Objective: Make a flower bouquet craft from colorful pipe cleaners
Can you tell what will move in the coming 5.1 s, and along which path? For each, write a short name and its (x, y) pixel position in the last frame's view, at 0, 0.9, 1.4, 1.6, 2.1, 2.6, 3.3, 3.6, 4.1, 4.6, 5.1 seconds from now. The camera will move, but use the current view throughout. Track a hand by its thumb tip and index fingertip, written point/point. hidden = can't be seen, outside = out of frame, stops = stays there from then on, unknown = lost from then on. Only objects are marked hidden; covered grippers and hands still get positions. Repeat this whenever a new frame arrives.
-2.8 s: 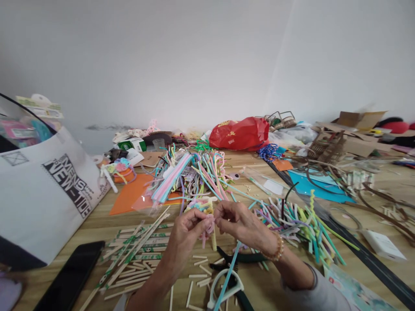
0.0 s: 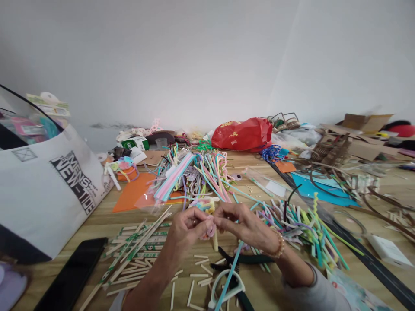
pink pipe cleaner flower: (210, 227) (212, 223) (213, 228) (212, 225) (206, 217) (207, 220) (207, 220) (201, 210) (201, 210) (205, 215) (209, 215)
left hand: (217, 221)/(210, 227) (216, 223)/(213, 225) (220, 227)/(216, 236) (218, 223)/(214, 230) (210, 215)/(207, 221) (212, 217)/(208, 226) (213, 219)/(210, 222) (204, 211)/(203, 211) (205, 211)/(203, 212) (206, 213)/(204, 212) (211, 218)/(208, 218)
right hand: (214, 222)/(215, 229) (216, 220)/(219, 229) (218, 224)/(219, 233) (215, 221)/(217, 230) (209, 220)/(211, 223) (216, 219)/(215, 227) (213, 217)/(214, 225) (209, 225)/(211, 224) (209, 223)/(213, 225) (223, 216)/(216, 221) (217, 213)/(215, 213)

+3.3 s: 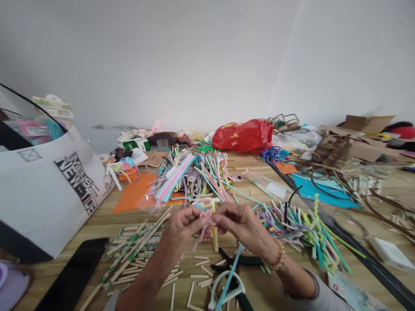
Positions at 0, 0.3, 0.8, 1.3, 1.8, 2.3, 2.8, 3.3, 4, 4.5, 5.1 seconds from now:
pink pipe cleaner flower: (207, 220) (201, 210) (201, 211) (205, 215) (209, 216) (217, 222) (212, 221) (212, 224) (213, 230) (214, 222) (218, 227)
left hand: (213, 219)/(210, 223) (205, 211)/(203, 212) (205, 212)/(203, 213) (206, 214)/(205, 213) (211, 218)/(208, 219) (213, 228)/(221, 230) (208, 223)/(214, 228) (216, 222)/(212, 230) (218, 229)/(215, 235) (206, 227)/(214, 229) (210, 237)/(223, 231)
right hand: (213, 218)/(215, 226) (209, 226)/(211, 225) (209, 224)/(213, 226) (223, 216)/(216, 222) (217, 214)/(215, 214) (215, 213)/(214, 220) (215, 223)/(211, 224) (217, 221)/(220, 229) (218, 224)/(219, 232) (221, 213)/(224, 231) (218, 223)/(221, 230)

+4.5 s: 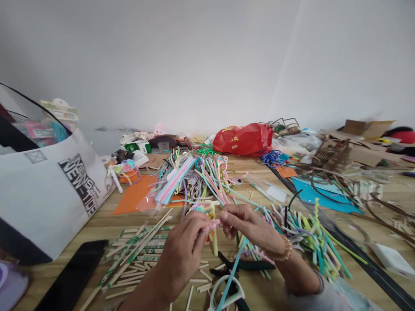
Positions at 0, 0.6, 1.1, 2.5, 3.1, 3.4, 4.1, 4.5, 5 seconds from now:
pink pipe cleaner flower: (213, 225) (218, 230) (209, 233) (208, 223) (207, 223) (207, 220) (207, 219) (207, 219) (212, 225)
left hand: (206, 229)/(214, 231) (210, 240)/(222, 234) (214, 232)/(208, 237) (215, 224)/(213, 226) (214, 224)/(213, 226) (211, 222)/(207, 222) (210, 220)/(206, 221) (210, 222)/(206, 222) (216, 225)/(213, 230)
right hand: (221, 215)/(224, 234) (218, 225)/(221, 233) (215, 229)/(217, 237) (212, 219)/(216, 233) (212, 219)/(216, 231) (211, 221)/(213, 230) (212, 218)/(214, 220) (216, 225)/(209, 224) (213, 225)/(217, 231)

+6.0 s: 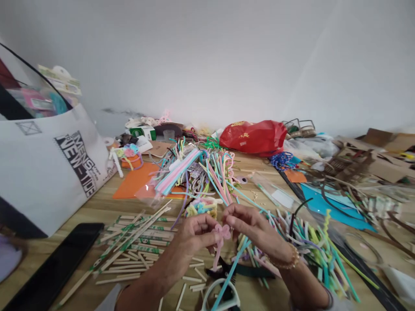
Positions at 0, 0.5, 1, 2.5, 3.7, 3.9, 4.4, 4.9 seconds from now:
pink pipe cleaner flower: (221, 233) (220, 242) (216, 248) (218, 250) (218, 253) (217, 254) (219, 248) (220, 249)
left hand: (225, 235)/(221, 236) (228, 243)/(222, 248) (223, 248)/(217, 259) (225, 251)/(222, 259) (225, 256)/(220, 262) (225, 258)/(220, 265) (227, 253)/(222, 252) (227, 257)/(220, 260)
right hand: (227, 220)/(224, 225) (224, 242)/(223, 248) (224, 256)/(217, 259) (225, 257)/(219, 261) (225, 252)/(223, 260) (225, 257)/(220, 263) (226, 251)/(225, 256) (225, 255)/(221, 253)

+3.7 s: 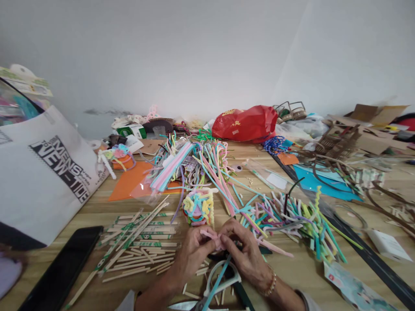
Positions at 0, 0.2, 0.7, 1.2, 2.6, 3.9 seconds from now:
left hand: (223, 241)/(219, 247) (223, 243)/(218, 249) (224, 238)/(220, 237) (225, 242)/(220, 245) (223, 242)/(219, 250) (223, 236)/(221, 233)

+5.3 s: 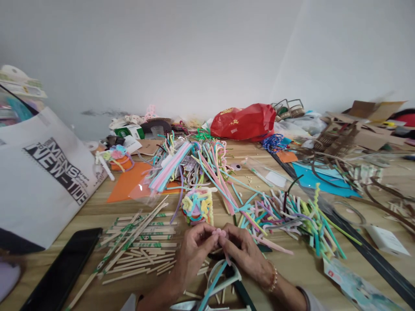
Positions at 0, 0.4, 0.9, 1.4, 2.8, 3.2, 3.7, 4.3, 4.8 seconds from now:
pink pipe cleaner flower: (219, 235) (218, 236) (218, 239) (218, 235) (216, 238) (217, 239) (218, 246) (218, 235) (220, 235)
left hand: (222, 234)/(220, 238) (224, 235)/(221, 238) (226, 240)/(220, 242) (227, 240)/(221, 237) (221, 233)/(217, 244) (220, 238)/(219, 244) (225, 243)/(221, 251) (216, 226)/(219, 238) (224, 236)/(223, 239)
right hand: (219, 238)/(221, 250) (222, 233)/(224, 248) (220, 239)/(222, 251) (222, 234)/(224, 247) (221, 238)/(219, 243) (221, 239)/(221, 243) (222, 244)/(217, 249) (222, 234)/(224, 245) (222, 234)/(224, 240)

